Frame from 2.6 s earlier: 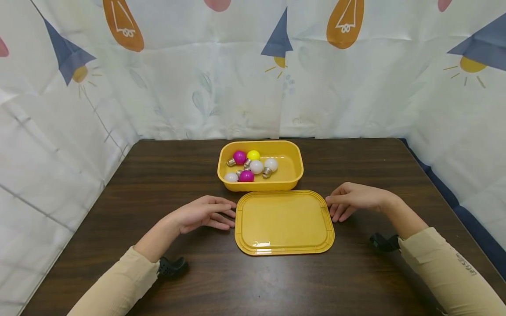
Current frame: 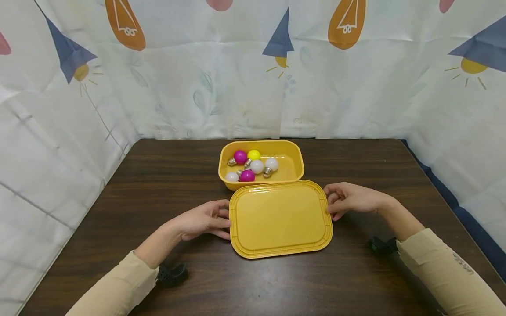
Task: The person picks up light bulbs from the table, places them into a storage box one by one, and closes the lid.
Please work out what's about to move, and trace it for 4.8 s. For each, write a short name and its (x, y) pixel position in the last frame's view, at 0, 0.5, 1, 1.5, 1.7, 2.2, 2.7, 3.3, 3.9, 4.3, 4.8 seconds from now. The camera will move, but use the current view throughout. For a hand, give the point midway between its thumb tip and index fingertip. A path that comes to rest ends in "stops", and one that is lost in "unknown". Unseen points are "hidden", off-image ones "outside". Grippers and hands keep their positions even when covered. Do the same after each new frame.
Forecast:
yellow plastic lid: (281, 219) (283, 214) (283, 200) (281, 185) (280, 181) (280, 172) (277, 168) (277, 163) (277, 158) stops
left hand: (227, 220) (225, 216) (224, 201) (221, 188) (221, 182) (220, 172) (220, 167) (220, 166) (222, 164) stops
right hand: (319, 208) (324, 202) (324, 187) (322, 175) (321, 173) (319, 167) (317, 163) (316, 160) (321, 155) stops

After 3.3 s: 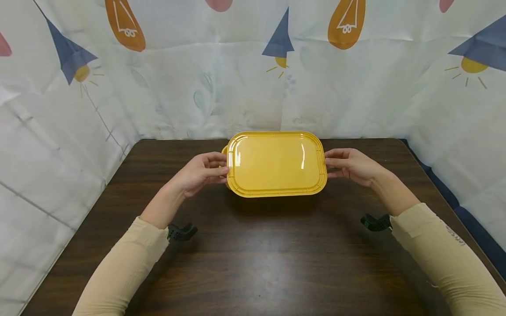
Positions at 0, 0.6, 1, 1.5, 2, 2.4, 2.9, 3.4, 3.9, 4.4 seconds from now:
yellow plastic lid: (277, 163) (277, 158) (278, 156) (277, 157) (278, 154) (280, 153) (283, 156) (285, 165) (283, 172) (283, 173)
right hand: (316, 160) (321, 155) (323, 153) (321, 155) (325, 159) (326, 159) (325, 158) (322, 160) (319, 165) (318, 167)

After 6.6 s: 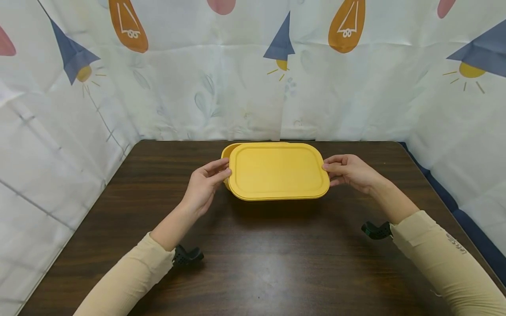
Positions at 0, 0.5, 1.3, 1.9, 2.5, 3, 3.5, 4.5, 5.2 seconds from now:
yellow plastic lid: (278, 171) (278, 174) (274, 173) (271, 169) (269, 167) (266, 164) (262, 161) (260, 158) (261, 155)
left hand: (221, 165) (220, 169) (218, 168) (216, 166) (214, 166) (212, 163) (211, 159) (210, 155) (212, 153)
right hand: (316, 166) (315, 166) (313, 165) (309, 162) (307, 162) (303, 160) (299, 157) (293, 153) (293, 151)

